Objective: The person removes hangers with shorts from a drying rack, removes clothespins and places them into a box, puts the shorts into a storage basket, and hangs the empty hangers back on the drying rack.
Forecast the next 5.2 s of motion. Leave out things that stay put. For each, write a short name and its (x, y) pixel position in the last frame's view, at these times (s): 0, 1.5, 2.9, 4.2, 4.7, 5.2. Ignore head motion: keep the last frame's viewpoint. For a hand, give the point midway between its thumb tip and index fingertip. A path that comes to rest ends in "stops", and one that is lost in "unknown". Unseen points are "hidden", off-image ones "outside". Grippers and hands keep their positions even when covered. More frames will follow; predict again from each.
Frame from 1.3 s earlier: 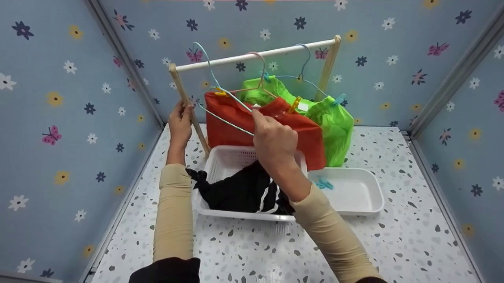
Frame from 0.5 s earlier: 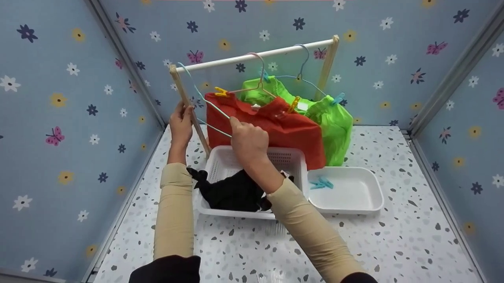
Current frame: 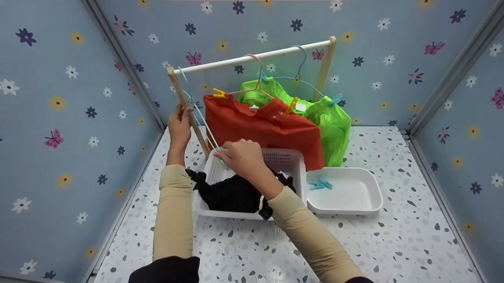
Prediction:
pink wire hanger: (257, 92) (257, 92) (260, 88) (266, 115) (263, 124) (257, 140)
red garment: (264, 129) (256, 126) (258, 131) (266, 167) (259, 174) (246, 176)
yellow clothespin: (292, 105) (291, 107) (302, 101) (316, 126) (311, 137) (300, 153)
yellow clothespin: (220, 94) (219, 93) (214, 94) (211, 123) (207, 131) (202, 140)
left hand: (184, 101) (183, 101) (182, 100) (172, 117) (177, 137) (179, 142)
right hand: (217, 150) (283, 112) (292, 109) (304, 137) (299, 147) (287, 161)

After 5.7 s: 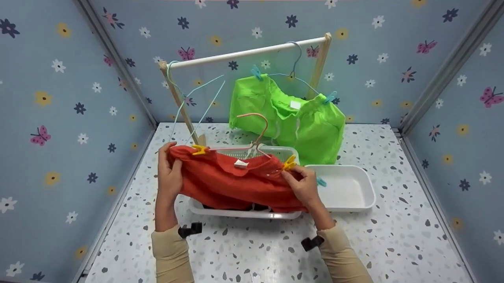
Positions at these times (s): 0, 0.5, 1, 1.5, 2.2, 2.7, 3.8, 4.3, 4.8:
pink wire hanger: (252, 152) (253, 156) (252, 158) (254, 158) (256, 163) stops
red garment: (238, 181) (239, 185) (236, 186) (235, 186) (237, 189) stops
yellow clothespin: (290, 162) (288, 169) (287, 171) (278, 172) (281, 182) (294, 176) (322, 168) (318, 163) (313, 170)
yellow clothespin: (199, 150) (201, 157) (200, 159) (204, 156) (212, 162) (211, 163) stops
left hand: (173, 147) (176, 150) (175, 153) (176, 153) (184, 159) (183, 161) stops
right hand: (278, 169) (275, 174) (283, 164) (273, 168) (276, 176) (292, 172) (316, 160) (308, 161) (305, 169)

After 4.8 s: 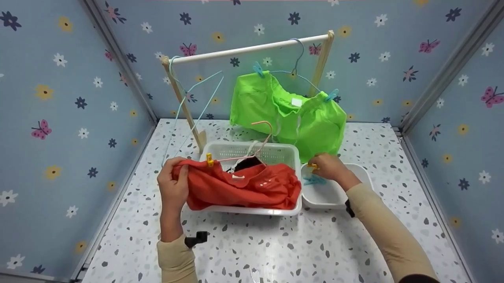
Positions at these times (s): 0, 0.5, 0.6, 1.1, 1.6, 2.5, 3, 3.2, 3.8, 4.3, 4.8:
pink wire hanger: (254, 158) (254, 158) (254, 157) (255, 159) (262, 161) (284, 163) (291, 167) (292, 167) (298, 160) (284, 165) (276, 168)
yellow clothespin: (313, 167) (309, 176) stops
yellow clothespin: (209, 160) (209, 160) (209, 159) (211, 160) (222, 161) (246, 169) (250, 170) (250, 170) (257, 167) (273, 174) (304, 181)
left hand: (182, 159) (182, 159) (182, 158) (184, 159) (192, 160) (215, 163) (219, 164) (219, 165) (218, 167) (213, 167) (212, 166)
right hand: (305, 166) (304, 167) (304, 166) (308, 154) (302, 152) (245, 166) (243, 165) (245, 164) (258, 158) (273, 164) (300, 175)

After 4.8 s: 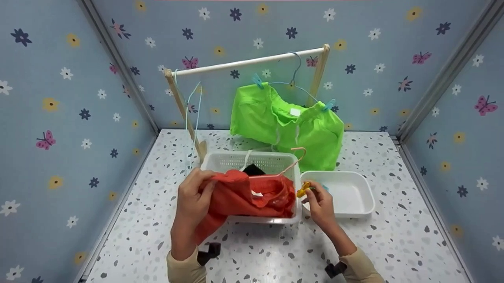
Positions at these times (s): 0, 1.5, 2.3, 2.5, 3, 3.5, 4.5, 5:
pink wire hanger: (276, 176) (277, 176) (276, 177) (276, 176) (275, 176) (270, 175) (261, 174) (256, 168)
yellow clothespin: (304, 189) (316, 169) (310, 177) (310, 178) (322, 193) stops
left hand: (213, 175) (213, 175) (211, 177) (211, 177) (210, 177) (208, 176) (203, 183) (197, 177)
right hand: (299, 183) (307, 166) (305, 175) (305, 174) (304, 167) (296, 164) (264, 186) (261, 173)

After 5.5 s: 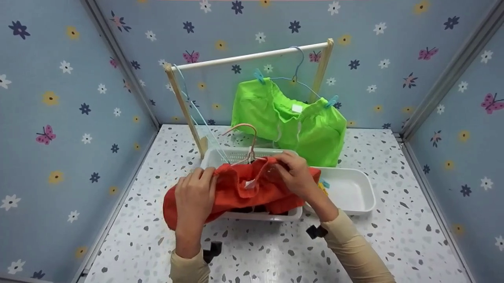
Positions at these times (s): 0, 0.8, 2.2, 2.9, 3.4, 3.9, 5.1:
pink wire hanger: (250, 161) (242, 164) (220, 158) (222, 149) (237, 153) (258, 152) (289, 148)
red garment: (243, 190) (245, 193) (245, 186) (244, 187) (242, 188) (246, 186) (254, 182)
left hand: (210, 169) (219, 168) (202, 162) (204, 155) (215, 156) (234, 148) (253, 142)
right hand: (264, 159) (264, 164) (306, 165) (305, 170) (310, 162) (309, 158) (341, 168)

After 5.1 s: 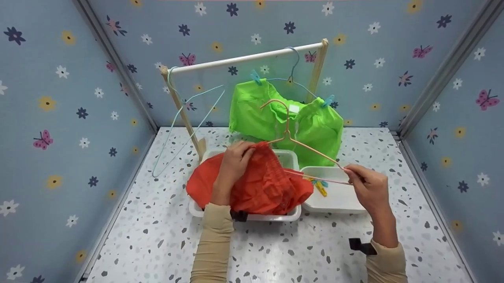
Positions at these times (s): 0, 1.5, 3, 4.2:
pink wire hanger: (287, 148) (304, 148) (280, 134) (245, 105)
left hand: (251, 143) (228, 159) (153, 116) (165, 75)
right hand: (339, 167) (352, 170) (325, 161) (267, 134)

